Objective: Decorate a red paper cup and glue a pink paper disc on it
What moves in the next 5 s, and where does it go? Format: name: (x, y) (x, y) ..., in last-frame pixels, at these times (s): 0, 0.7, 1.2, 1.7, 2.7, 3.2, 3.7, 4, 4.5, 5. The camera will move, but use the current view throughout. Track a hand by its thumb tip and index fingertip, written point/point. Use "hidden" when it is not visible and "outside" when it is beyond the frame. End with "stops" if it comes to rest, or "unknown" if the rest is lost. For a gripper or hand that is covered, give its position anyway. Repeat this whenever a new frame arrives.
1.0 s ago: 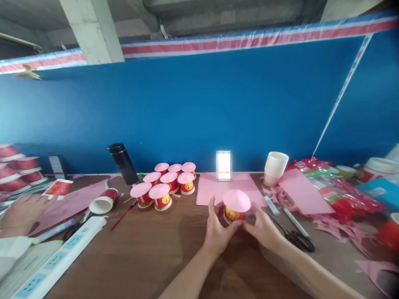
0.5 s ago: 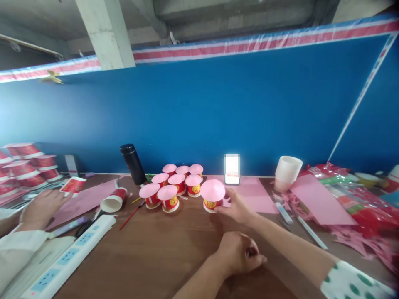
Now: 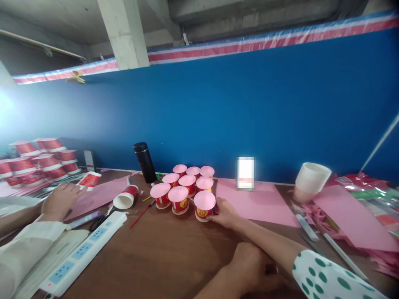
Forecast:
left hand: (284, 281)/(277, 273) (285, 275)/(276, 270) (288, 283)/(277, 274) (288, 280)/(274, 271) (257, 239)/(247, 213) unknown
right hand: (207, 217)/(210, 206) (202, 212)/(203, 198) (211, 212)/(209, 206) (228, 236)/(220, 227) (231, 253)/(234, 219) unknown

